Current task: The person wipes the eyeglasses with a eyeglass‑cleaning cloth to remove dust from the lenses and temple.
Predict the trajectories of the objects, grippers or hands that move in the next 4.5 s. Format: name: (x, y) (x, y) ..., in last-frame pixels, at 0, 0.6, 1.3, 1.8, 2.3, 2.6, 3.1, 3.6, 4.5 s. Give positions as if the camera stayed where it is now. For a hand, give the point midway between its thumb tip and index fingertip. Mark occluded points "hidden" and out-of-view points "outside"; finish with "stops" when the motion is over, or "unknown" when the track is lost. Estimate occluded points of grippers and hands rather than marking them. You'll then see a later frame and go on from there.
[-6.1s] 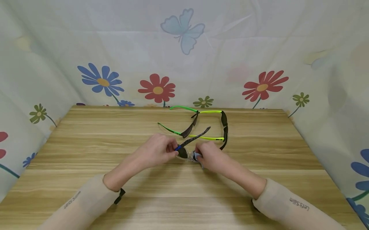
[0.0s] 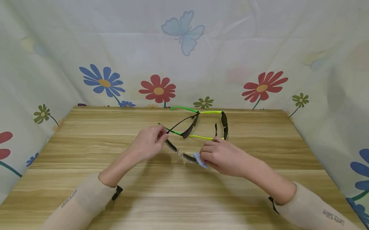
left hand: (171, 136) (171, 135) (177, 136) (185, 148) stops
right hand: (206, 160) (204, 159) (204, 159) (202, 159) (201, 161) (201, 161) (198, 163) (201, 164) (208, 160)

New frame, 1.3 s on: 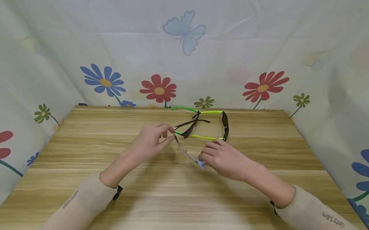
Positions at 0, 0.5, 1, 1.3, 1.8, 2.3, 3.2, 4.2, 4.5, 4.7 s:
light blue cleaning cloth: (201, 162) (199, 162) (197, 162) (198, 163) (196, 165) (199, 165) (206, 161) (219, 152) (218, 149) (209, 157)
left hand: (178, 136) (186, 148) (186, 149) (185, 149) (183, 149) (182, 149) (183, 148) (179, 150) stops
right hand: (205, 159) (203, 159) (202, 160) (201, 161) (199, 163) (201, 164) (208, 160) (222, 152) (220, 151) (211, 158)

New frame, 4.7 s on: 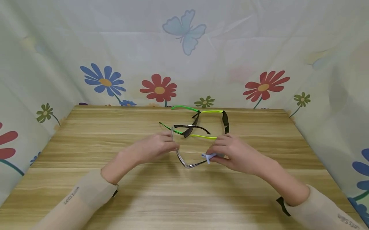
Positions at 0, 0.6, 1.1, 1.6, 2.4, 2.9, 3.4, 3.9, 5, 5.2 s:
clear-framed sunglasses with black temples: (178, 148) (180, 149) (180, 149) (180, 148) (178, 149) (176, 149) (181, 157) (188, 162) (193, 165) (194, 165)
light blue cleaning cloth: (209, 157) (195, 167) (198, 166) (206, 161) (215, 157) (224, 144) (215, 137) (204, 138) (200, 142) (201, 142)
left hand: (180, 150) (182, 149) (183, 150) (182, 149) (181, 150) (178, 151) (183, 156) (187, 160) (193, 161) (193, 161)
right hand: (211, 158) (197, 167) (201, 164) (208, 159) (218, 157) (225, 146) (215, 139) (205, 140) (201, 144) (203, 144)

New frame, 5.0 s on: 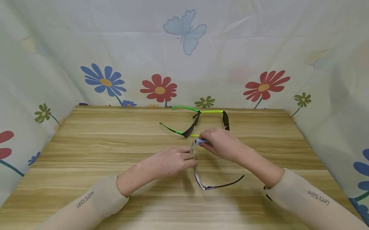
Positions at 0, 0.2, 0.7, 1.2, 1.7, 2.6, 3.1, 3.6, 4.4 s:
clear-framed sunglasses with black temples: (195, 165) (195, 165) (192, 162) (188, 157) (184, 154) (194, 165) (194, 167) (195, 168) (191, 164)
light blue cleaning cloth: (201, 142) (203, 142) (208, 143) (217, 141) (222, 133) (198, 142) (198, 143) (200, 144) (207, 143)
left hand: (195, 161) (195, 161) (193, 159) (188, 155) (185, 152) (192, 160) (193, 162) (194, 163) (191, 159)
right hand: (203, 143) (205, 144) (210, 144) (218, 143) (221, 135) (199, 143) (198, 144) (201, 146) (207, 145)

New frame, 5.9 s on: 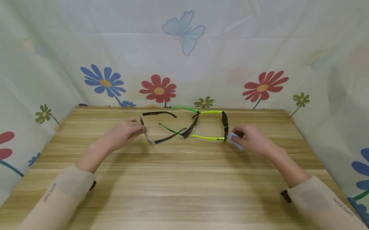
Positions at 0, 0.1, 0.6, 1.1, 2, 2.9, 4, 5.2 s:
clear-framed sunglasses with black temples: (146, 130) (142, 129) (134, 127) (136, 129) (142, 127) (143, 127) stops
light blue cleaning cloth: (235, 140) (237, 140) (240, 140) (240, 141) (240, 143) (238, 143) (237, 143) (227, 146)
left hand: (150, 132) (146, 131) (138, 129) (140, 130) (144, 126) (150, 120) (179, 134) (184, 134)
right hand: (232, 138) (233, 137) (238, 136) (237, 136) (238, 138) (236, 137) (234, 138) (225, 141)

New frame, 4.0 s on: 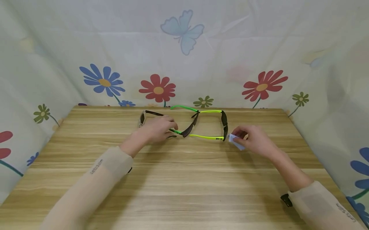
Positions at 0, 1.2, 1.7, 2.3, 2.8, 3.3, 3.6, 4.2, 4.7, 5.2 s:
light blue cleaning cloth: (236, 142) (226, 146) (223, 146) (221, 146) (221, 145) (223, 141) (219, 138) (205, 133) (199, 130) (207, 126)
blue-lensed sunglasses with green temples: (193, 125) (193, 125) (191, 124) (191, 120) (191, 117) (197, 118) (202, 125) (203, 129) stops
left hand: (178, 133) (184, 134) (183, 131) (183, 120) (181, 114) (184, 115) (188, 121) (193, 126) (194, 129) (191, 127)
right hand: (234, 137) (225, 140) (222, 142) (220, 142) (219, 142) (221, 137) (219, 134) (206, 134) (201, 132) (207, 128)

